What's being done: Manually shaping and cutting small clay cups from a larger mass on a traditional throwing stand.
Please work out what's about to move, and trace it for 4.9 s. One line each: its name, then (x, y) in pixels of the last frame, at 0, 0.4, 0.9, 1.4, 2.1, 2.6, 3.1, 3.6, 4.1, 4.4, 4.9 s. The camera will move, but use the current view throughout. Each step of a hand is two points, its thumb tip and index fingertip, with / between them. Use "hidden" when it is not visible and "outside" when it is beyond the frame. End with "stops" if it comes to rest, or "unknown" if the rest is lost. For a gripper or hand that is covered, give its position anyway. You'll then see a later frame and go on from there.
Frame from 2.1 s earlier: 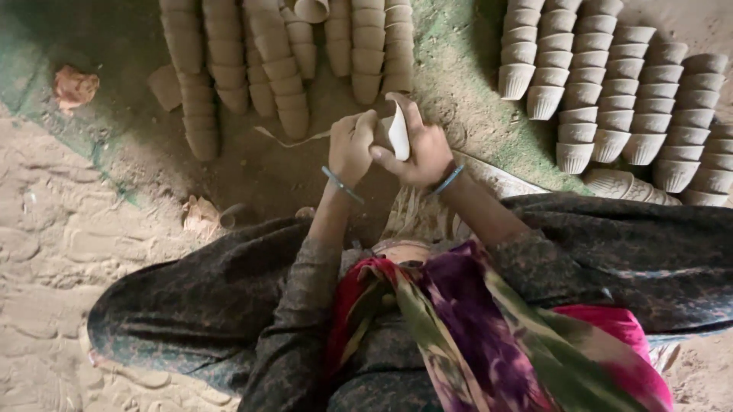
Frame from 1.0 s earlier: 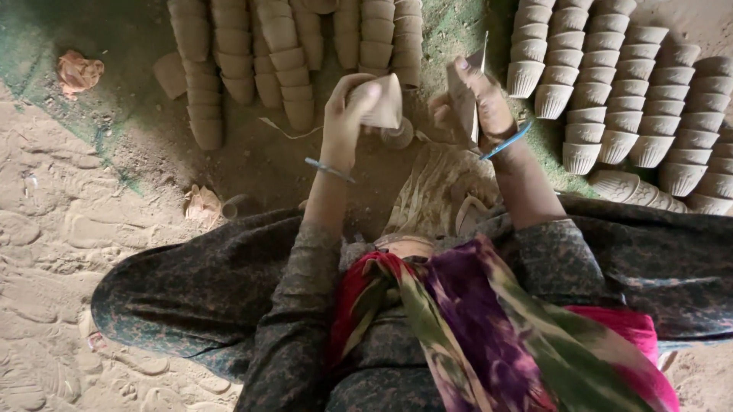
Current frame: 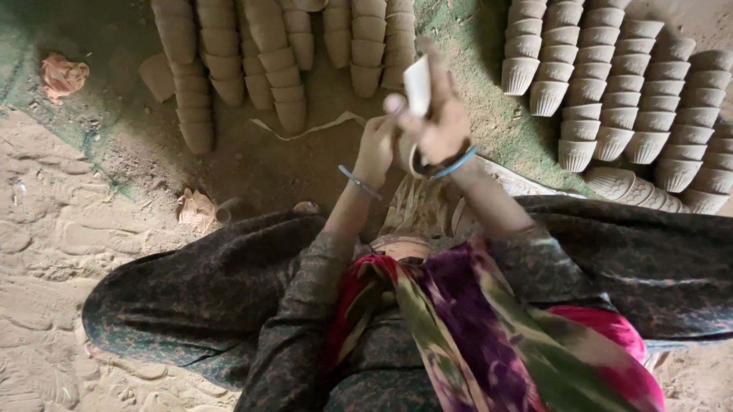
white sanding sheet: (418, 88) (360, 137) (398, 96) (421, 84) (451, 91) (417, 147) (412, 165) (514, 129) hidden hidden hidden
small clay cup: (412, 154) (407, 155) (400, 157) (415, 163) (395, 121) (388, 146) (392, 143) (501, 123) (528, 127) (535, 122) (542, 118)
short stack of clay cups: hidden hidden hidden hidden hidden (390, 164) (399, 171) (493, 158) (520, 157) (528, 150) (537, 139)
left hand: (395, 118)/(405, 118) (338, 159)/(352, 75) (406, 110)/(425, 115) (405, 129)/(413, 129) (410, 126)/(398, 111) (393, 154)/(372, 134) (406, 197)/(380, 148) (401, 149)/(398, 137) (385, 155)/(385, 151) (381, 157)/(382, 152) (379, 158)/(380, 154)
right hand: (385, 103)/(431, 35) (344, 154)/(367, 73) (374, 111)/(420, 45) (396, 94)/(426, 61) (426, 97)/(448, 75) (391, 133)/(411, 120) (393, 174)/(407, 125) (481, 159)/(523, 108) (503, 161)/(554, 111) (510, 158)/(557, 106) (521, 152)/(559, 108)

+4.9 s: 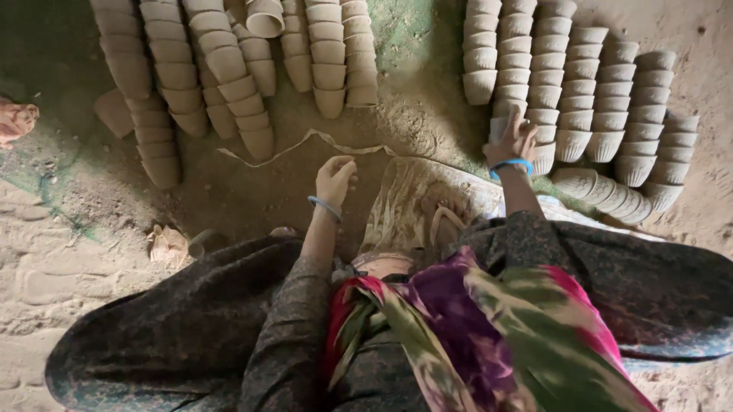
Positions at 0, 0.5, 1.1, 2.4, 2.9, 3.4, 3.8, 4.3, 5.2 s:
white sanding sheet: hidden (479, 96) (408, 115) (374, 83) (400, 122) (391, 177) (402, 169) (385, 105) (355, 154)
short stack of clay cups: (502, 135) (500, 128) (499, 120) stops
long stack of clay cups: (238, 94) (238, 94) (221, 70) (222, 66) (286, 133) (302, 161) (278, 166) (270, 169) (270, 169)
small clay cup: hidden hidden hidden hidden hidden (369, 143) (385, 126) (342, 107) (353, 105)
left hand: (352, 165)/(353, 161) (288, 135)/(264, 124) (245, 64)/(195, 21) (239, 48)/outside (343, 128)/(348, 95) (352, 171)/(368, 130) (346, 169)/(345, 136) (323, 88)/(345, 88) (333, 86)/(340, 88)
right hand: (488, 148)/(518, 104) (451, 110)/(501, 65) (381, 126)/(412, 72) (352, 105)/(370, 36) (374, 112)/(384, 81) (367, 154)/(367, 149) (387, 133)/(384, 135) (358, 136)/(373, 71) (385, 82)/(335, 97)

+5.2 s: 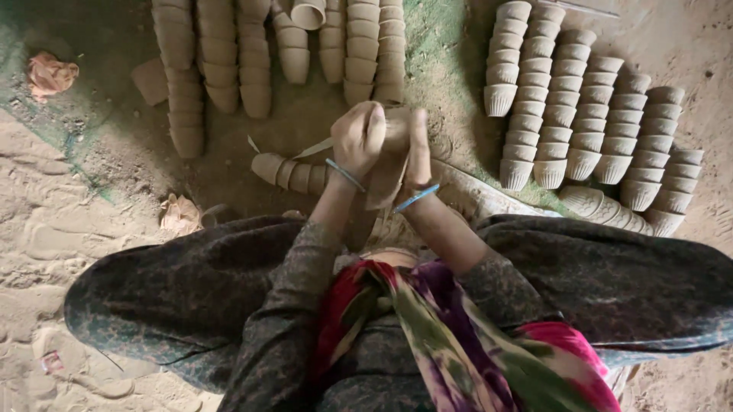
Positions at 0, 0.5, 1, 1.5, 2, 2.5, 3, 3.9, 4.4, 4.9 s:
white sanding sheet: (389, 174) (397, 169) (418, 165) (418, 173) (417, 140) (397, 151) (412, 190) (414, 127) (390, 150) (401, 146)
small clay cup: (392, 127) (388, 148) (395, 147) (398, 149) (394, 136) (389, 139) (404, 152) (398, 147) (400, 151) (402, 157)
left hand: (377, 107)/(381, 110) (392, 137)/(400, 133) (387, 121)/(390, 122) (390, 120)/(387, 129) (394, 124)/(391, 137) (403, 144)/(407, 132) (391, 134)/(398, 127) (402, 134)/(410, 131) (409, 145)/(406, 131) (418, 146)/(406, 134)
right hand: (430, 111)/(377, 118) (379, 185)/(395, 114) (404, 131)/(390, 130) (406, 133)/(391, 130) (389, 150)/(403, 125) (372, 160)/(409, 106) (423, 112)/(402, 133) (386, 140)/(410, 96) (393, 135)/(421, 88) (428, 113)/(386, 125)

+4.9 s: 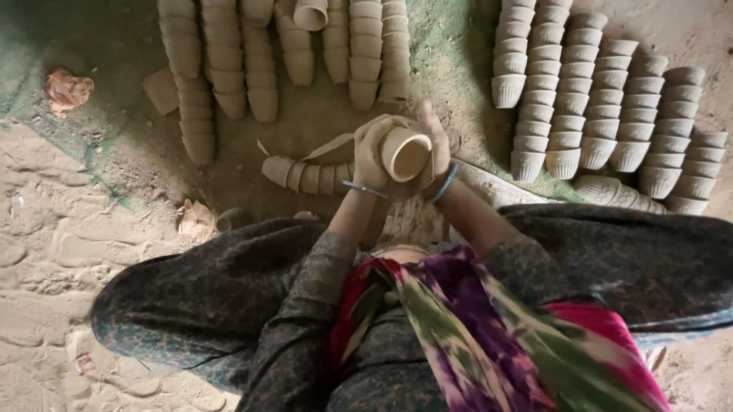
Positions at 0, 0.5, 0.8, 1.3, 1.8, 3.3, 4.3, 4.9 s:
white sanding sheet: (404, 143) (415, 138) (417, 140) (428, 164) (450, 149) (440, 138) (379, 154) (465, 125)
small clay cup: (404, 153) (401, 124) (399, 125) (395, 145) (335, 118) (337, 127) stops
small clay cup: hidden hidden hidden hidden (371, 172) (375, 160) (378, 131) (345, 125)
left hand: (421, 142)/(408, 130) (388, 114)/(396, 120) (386, 122)/(385, 134) (379, 111)/(384, 125) (338, 110)/(323, 103) (388, 159)/(388, 149) (360, 116)/(381, 117) (320, 108)/(332, 113)
right hand: (430, 108)/(389, 122) (391, 141)/(411, 107) (389, 149)/(410, 109) (408, 110)/(374, 133) (457, 92)/(433, 108) (423, 152)/(455, 116) (365, 171)/(374, 132) (447, 134)/(489, 108)

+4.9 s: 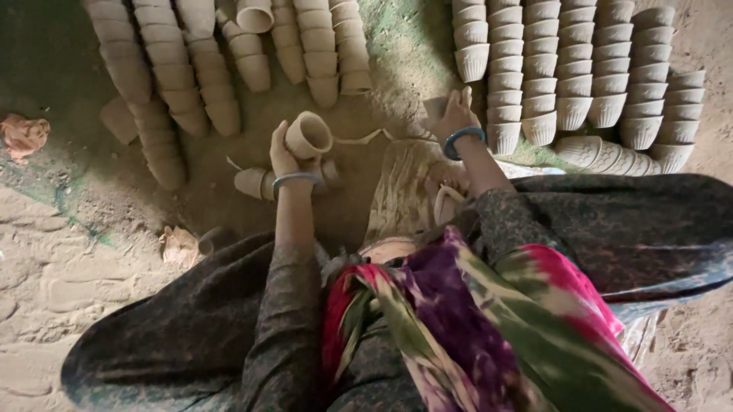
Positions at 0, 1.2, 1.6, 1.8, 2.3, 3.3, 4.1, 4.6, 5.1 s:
white sanding sheet: (436, 109) (328, 160) (377, 135) (333, 162) (377, 162) (364, 149) (388, 161) (371, 145) (391, 153)
small clay cup: (308, 135) hidden (360, 140) (358, 142) (351, 147) (355, 135) (358, 145) (350, 136) (347, 142)
left hand: (280, 122)/(294, 124) (317, 123)/(333, 118) (356, 138)/(362, 142) (338, 127)/(349, 132) (334, 120)/(339, 129) (353, 130)/(350, 118) (341, 116)/(343, 124) (339, 113)/(343, 126) (342, 127)/(342, 119)
right hand: (419, 122)/(458, 87) (315, 191)/(316, 107) (356, 106)/(349, 107) (323, 159)/(339, 93) (350, 122)/(344, 121) (343, 153)/(360, 108) (367, 109)/(343, 127) (341, 143)/(353, 117) (373, 106)/(341, 114)

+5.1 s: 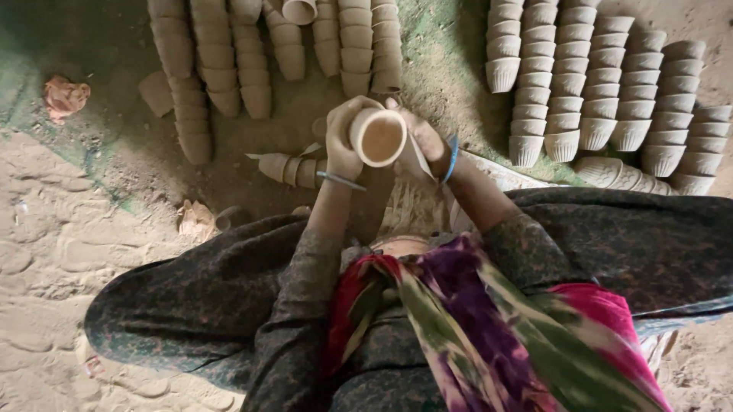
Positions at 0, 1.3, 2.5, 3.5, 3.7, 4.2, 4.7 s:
white sanding sheet: (417, 154) (438, 133) (411, 138) (379, 149) (397, 121) (392, 168) (382, 154)
small clay cup: (378, 136) (322, 128) stops
small clay cup: hidden (349, 171) (381, 132) (365, 143) (386, 132) (390, 122) (375, 133)
left hand: (376, 122)/(376, 114) (362, 170)/(361, 150) (367, 133)/(369, 117) (383, 121)/(395, 114) (390, 126)/(399, 127) (369, 104)/(376, 105) (366, 115)/(376, 117)
right hand: (407, 106)/(373, 111) (419, 98)/(419, 101) (385, 157)/(391, 128) (361, 169)/(366, 105) (368, 134)/(387, 87) (427, 96)/(370, 103) (366, 177)/(383, 95)

